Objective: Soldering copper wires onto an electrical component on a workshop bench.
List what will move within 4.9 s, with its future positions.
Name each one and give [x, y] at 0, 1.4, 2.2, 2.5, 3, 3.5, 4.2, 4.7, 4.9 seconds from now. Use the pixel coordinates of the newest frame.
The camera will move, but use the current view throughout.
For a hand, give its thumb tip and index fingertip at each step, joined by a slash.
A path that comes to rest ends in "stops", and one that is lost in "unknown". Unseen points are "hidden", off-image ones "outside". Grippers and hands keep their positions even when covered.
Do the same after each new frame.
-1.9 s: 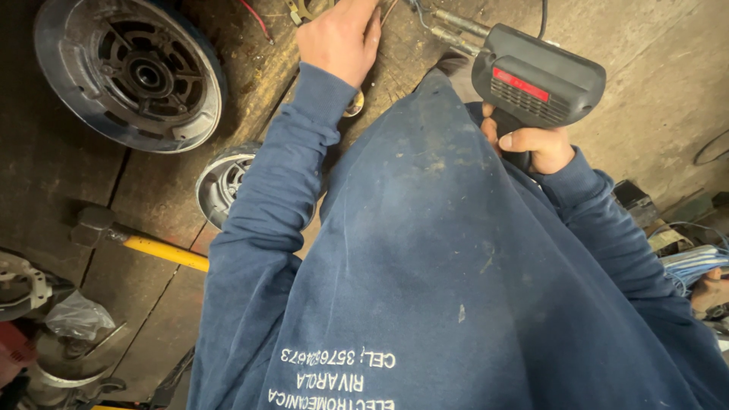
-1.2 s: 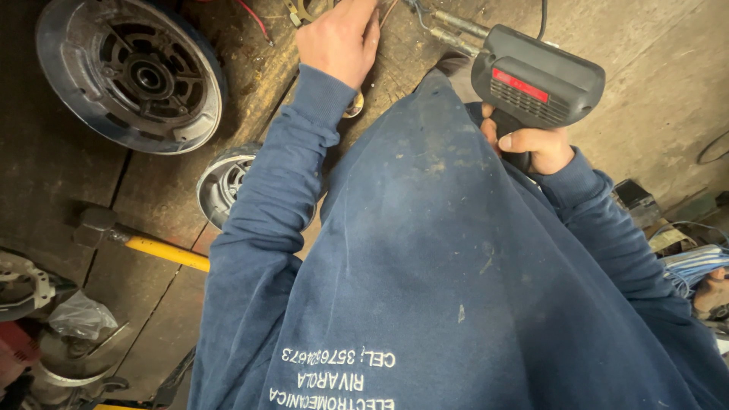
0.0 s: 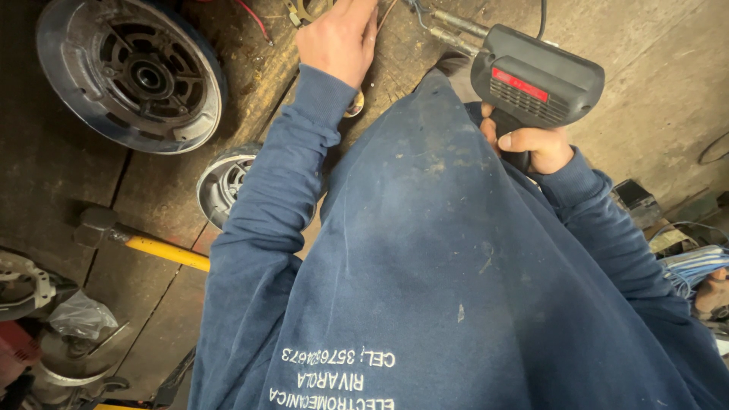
black soldering gun: [533, 77] [528, 96] [526, 97] [524, 95] [524, 94] [533, 101] [525, 95] stops
right hand: [508, 141]/[491, 105] [504, 155]/[488, 118] [502, 158]/[486, 117] [501, 156]/[485, 114] [500, 156]/[483, 117] [504, 161]/[491, 114] [499, 157]/[484, 116] stops

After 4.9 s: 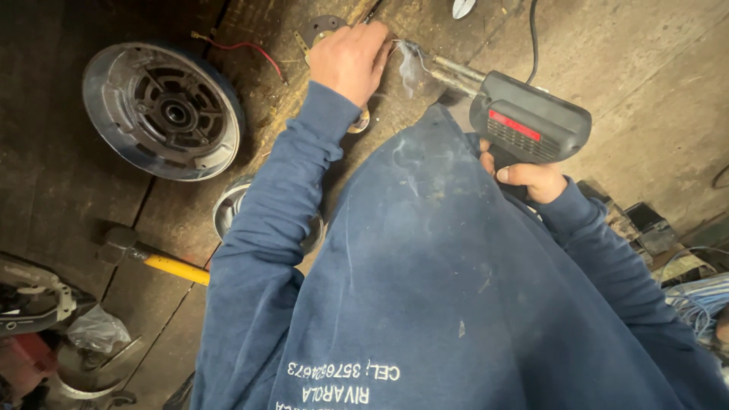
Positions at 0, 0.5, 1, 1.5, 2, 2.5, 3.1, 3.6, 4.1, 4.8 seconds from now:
black soldering gun: [527, 118] [527, 118] [528, 119] [560, 114] [575, 81] [626, 32] [590, 35] [539, 53] [523, 78] [528, 66]
short piece of silver solder wire: [394, 40] [394, 41] [396, 41] [390, 38] [395, 69] [394, 82] [397, 73] [367, 57] [361, 45] [359, 46]
left hand: [388, 45]/[379, 41] [391, 46]/[381, 41] [390, 45]/[381, 41] [383, 61]/[379, 38] [392, 107]/[383, 74] [404, 124]/[388, 90] [394, 80]/[388, 78] [371, 75]/[361, 68] [359, 68]/[346, 53] [354, 58]/[344, 57]
right hand: [506, 176]/[489, 138] [506, 177]/[489, 139] [508, 177]/[492, 133] [526, 172]/[510, 131] [553, 147]/[530, 113] [616, 109]/[581, 79] [594, 106]/[558, 72] [538, 126]/[510, 96] [523, 139]/[495, 97] [524, 133]/[497, 89]

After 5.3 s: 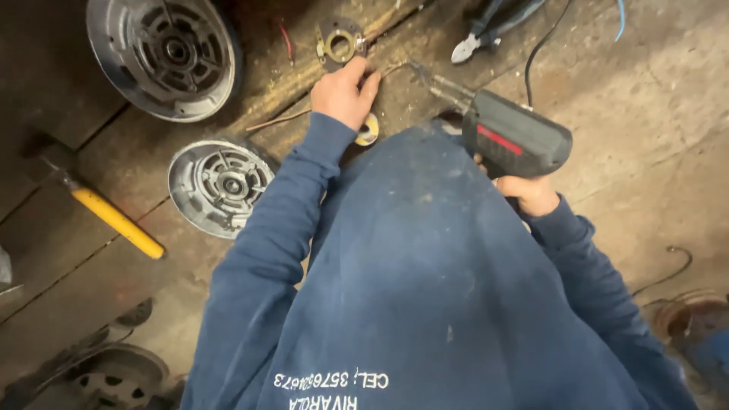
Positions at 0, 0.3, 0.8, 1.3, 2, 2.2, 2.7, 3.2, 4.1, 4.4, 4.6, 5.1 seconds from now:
black soldering gun: [514, 134] [516, 133] [516, 134] [514, 140] [527, 141] [535, 138] [637, 85] [596, 89] [536, 138] stops
round black switch plate with brass ring: [341, 44] [341, 44] [341, 44] [341, 44] [341, 44] [341, 44] [341, 44] [341, 44] [354, 51] [396, 63] [404, 52] [401, 46]
short piece of silver solder wire: [390, 69] [388, 71] [390, 73] [393, 75] [389, 72] [378, 76] [398, 104] hidden hidden hidden hidden hidden
left hand: [378, 77]/[370, 75] [379, 75]/[372, 72] [382, 78]/[376, 74] [385, 79]/[379, 76] [378, 82]/[371, 77] [371, 90]/[365, 86] [395, 96]/[391, 93] [346, 57]/[327, 25] [361, 50]/[344, 13] [412, 62]/[382, 39] [414, 39]/[381, 31] [384, 45]/[409, 27]
right hand: [495, 188]/[483, 152] [500, 187]/[486, 148] [498, 188]/[484, 149] [496, 191]/[485, 149] [505, 192]/[495, 157] [516, 188]/[504, 156] [622, 134]/[606, 91] [557, 119]/[550, 77] [505, 161]/[502, 126] [503, 158]/[504, 121] [508, 164]/[504, 130] [511, 166]/[509, 129]

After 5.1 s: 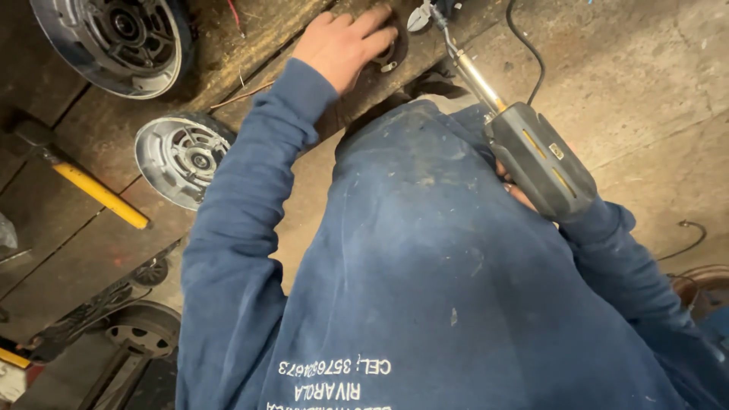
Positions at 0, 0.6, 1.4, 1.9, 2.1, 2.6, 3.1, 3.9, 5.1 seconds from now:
black soldering gun: [539, 158] [547, 145] [539, 146] [545, 150] [549, 154] [578, 162] [601, 134] [617, 142] [604, 143]
round black switch plate with brass ring: [384, 48] [438, 26] stops
left hand: [364, 51]/[391, 30] [294, 66]/[267, 48] [400, 69]/[400, 72] [405, 77]/[407, 50] [398, 75]/[396, 43] [415, 75]/[394, 83] [410, 68]/[392, 76] [404, 72]/[389, 72] [332, 70]/[327, 61]
right hand: [506, 187]/[505, 149] [519, 197]/[512, 150] [512, 199]/[507, 159] [514, 201]/[513, 150] [513, 202]/[518, 149] [533, 199]/[534, 162] [565, 186]/[557, 141] [580, 190]/[575, 144] [582, 193]/[573, 150]

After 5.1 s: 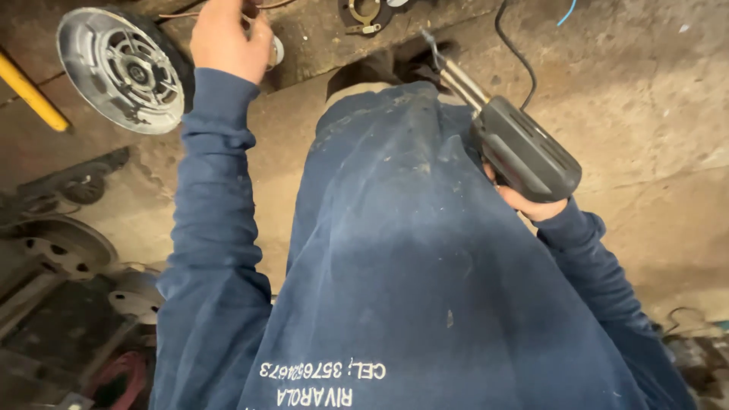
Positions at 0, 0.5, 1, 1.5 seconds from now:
black soldering gun: [523, 148] [460, 149] [421, 157] [419, 146]
short piece of silver solder wire: hidden [321, 23] [330, 19] [331, 5]
left hand: [266, 23]/[261, 13] [317, 29]/[310, 21] [313, 13]/[308, 10] [315, 3]/outside
right hand: [497, 194]/[495, 150] [430, 188]/[438, 171] [392, 191]/[404, 155] [382, 185]/[397, 129]

